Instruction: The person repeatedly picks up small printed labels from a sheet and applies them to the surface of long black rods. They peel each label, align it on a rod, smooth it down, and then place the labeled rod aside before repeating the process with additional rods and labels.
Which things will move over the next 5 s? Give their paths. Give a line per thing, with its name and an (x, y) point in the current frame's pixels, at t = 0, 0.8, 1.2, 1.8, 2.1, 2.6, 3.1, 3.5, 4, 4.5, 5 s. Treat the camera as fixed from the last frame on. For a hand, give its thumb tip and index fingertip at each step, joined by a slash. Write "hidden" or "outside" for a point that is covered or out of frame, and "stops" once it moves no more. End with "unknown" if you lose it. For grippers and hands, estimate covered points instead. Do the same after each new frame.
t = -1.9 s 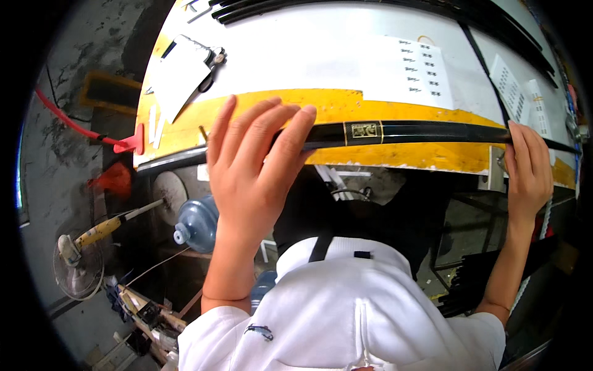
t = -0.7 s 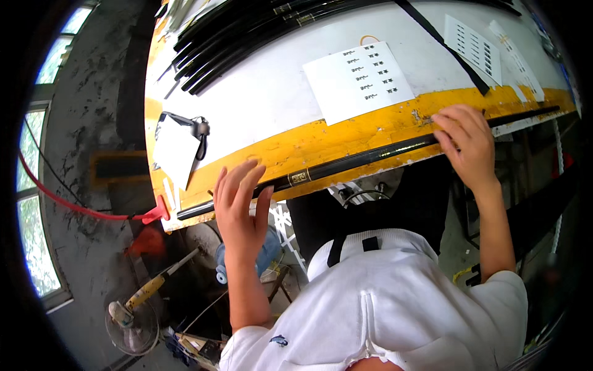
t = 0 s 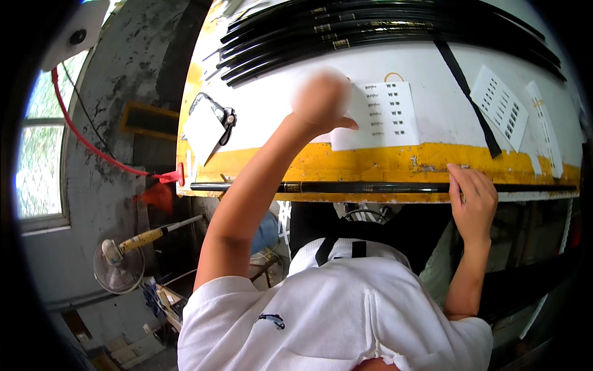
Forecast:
white label sheet with two columns of text: (373, 116) (385, 108) (290, 108) (218, 88) (214, 95) (219, 113) (198, 104) (201, 129) stops
left hand: (351, 128)/(345, 86) (360, 100)/(353, 91) (303, 136)/(311, 122) (271, 231)/(279, 222) (254, 228)/(261, 221) (250, 225)/(256, 218) (253, 223)/(260, 216) (252, 229)/(258, 221) (256, 234)/(261, 224) (298, 238)/(302, 228) (354, 243)/(356, 227)
right hand: (455, 176)/(454, 164) (444, 131)/(450, 100) (324, 115)/(328, 112) (230, 74)/(234, 78) (222, 85)/(225, 88) (222, 97)/(228, 97) (210, 122)/(213, 121) (208, 141)/(214, 145) (209, 140)/(213, 141) (492, 99)/(502, 87) (508, 122)/(519, 102)

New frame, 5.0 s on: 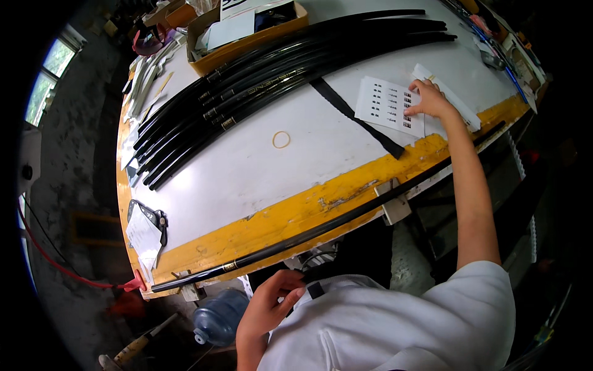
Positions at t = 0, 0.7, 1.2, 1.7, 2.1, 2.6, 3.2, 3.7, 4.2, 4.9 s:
white label sheet with gold emblems: (391, 106) (397, 102) (391, 74) (302, 156) (271, 211) (250, 183) (259, 186) stops
small clear label with gold emblem: (407, 124) (407, 124) (386, 102) (277, 208) (230, 186) (228, 167) (231, 165) stops
small clear label with gold emblem: (407, 118) (408, 118) (394, 97) (291, 205) (234, 209) (227, 178) stops
left hand: (303, 291)/(300, 278) (316, 295)/(310, 280) (312, 294)/(307, 278) (305, 271)/(295, 236) (217, 224)/(218, 220) (233, 216)/(220, 185) (243, 217)/(232, 183) (241, 216)/(231, 183) stops
right hand: (407, 115)/(412, 90) (414, 88)/(419, 86) (428, 65)/(428, 71) (380, 161)/(376, 168) (308, 161)/(312, 110) (268, 150)/(261, 126) (244, 169)/(241, 160) (242, 166)/(240, 158) (242, 166)/(241, 159) (242, 158)/(246, 152)

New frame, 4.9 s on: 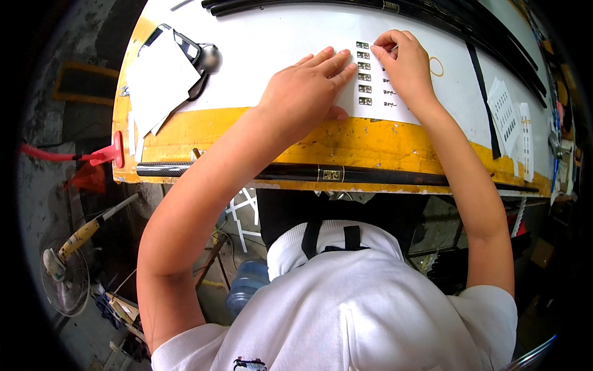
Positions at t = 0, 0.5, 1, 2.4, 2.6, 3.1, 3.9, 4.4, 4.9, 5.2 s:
small clear label with gold emblem: (362, 45) (361, 42) (406, 72) (344, 235) (341, 214) (328, 176) (332, 174) (332, 174) (331, 173) (340, 174)
left hand: (336, 104)/(354, 64) (339, 105)/(352, 67) (325, 75)/(332, 48) (329, 237)/(318, 238) (324, 214)/(310, 218) (312, 176)/(300, 184) stops
right hand: (375, 48)/(380, 45) (373, 35)/(371, 42) (427, 64)/(408, 64) (359, 233)/(367, 231) (361, 211)/(368, 212) (350, 175)/(356, 178) (353, 176)/(356, 178) (354, 177)/(356, 179) (359, 181)/(359, 172) (347, 212)/(337, 177)

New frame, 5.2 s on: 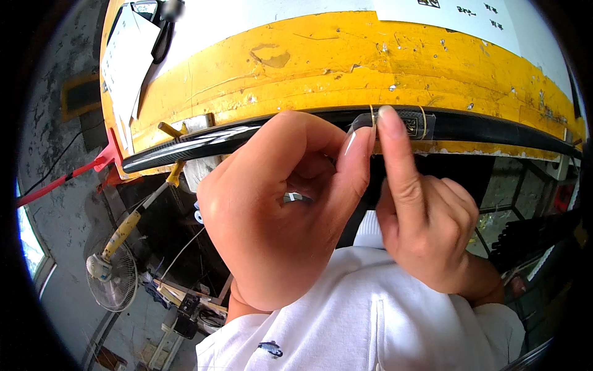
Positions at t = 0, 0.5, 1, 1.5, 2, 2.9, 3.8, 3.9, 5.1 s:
long black rod with gold emblem: (445, 125) (445, 125) (551, 195) (571, 215) (572, 216) (537, 230) hidden hidden hidden
small clear label with gold emblem: (409, 125) (391, 122) (513, 229) (525, 250) (537, 234) hidden hidden hidden hidden
left hand: (356, 136)/(337, 151) (349, 131)/(321, 161) (412, 250)/(418, 210) (460, 272)/(476, 247) (486, 263)/(508, 241) (494, 278)/(511, 262) unknown
right hand: (418, 185)/(401, 130) (443, 166)/(441, 112) unknown

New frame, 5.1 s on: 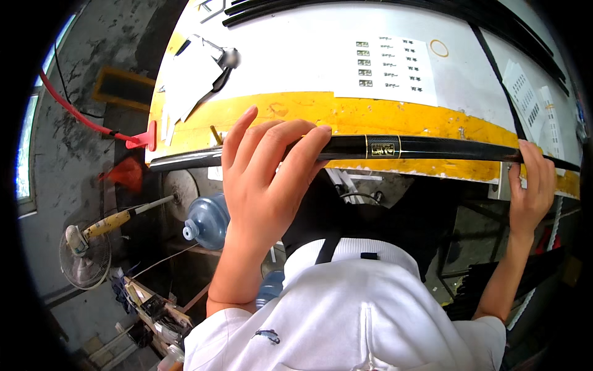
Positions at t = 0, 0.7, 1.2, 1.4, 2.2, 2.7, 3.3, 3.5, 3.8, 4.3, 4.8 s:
long black rod with gold emblem: (417, 148) (381, 148) stops
small clear label with gold emblem: (362, 44) (362, 44) (362, 44) (362, 44) (362, 44) (362, 43) (355, 36) (346, 26) (360, 72) (374, 228) (365, 245)
left hand: (318, 156)/(323, 129) (282, 150)/(298, 127) (345, 101)/(360, 71) (353, 107)/(372, 76) unknown
right hand: (521, 160)/(522, 140) (476, 168)/(476, 148) (391, 59)/(388, 41) (382, 50)/(383, 42) (381, 47)/(384, 44) (380, 38)/(385, 39) (366, 29)/(366, 37) (364, 19)/(355, 27) (410, 58)/(403, 70) (413, 199)/(410, 189) (387, 235)/(395, 229)

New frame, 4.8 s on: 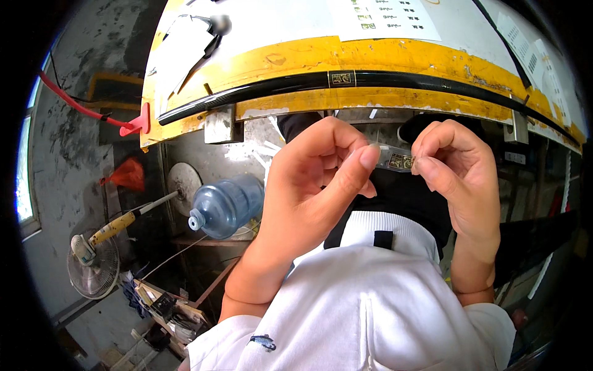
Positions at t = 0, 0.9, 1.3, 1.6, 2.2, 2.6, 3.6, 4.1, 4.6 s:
small clear label with gold emblem: (398, 160) (336, 78) (338, 76) (338, 77) (341, 79) (341, 80) (335, 74) (342, 80) (349, 84)
left hand: (375, 148)/(363, 161) (325, 95)/(312, 106) (326, 97)/(312, 105) (324, 95)/(313, 104) (325, 92)/(313, 102) stops
right hand: (416, 165)/(423, 158) (372, 84)/(378, 86) stops

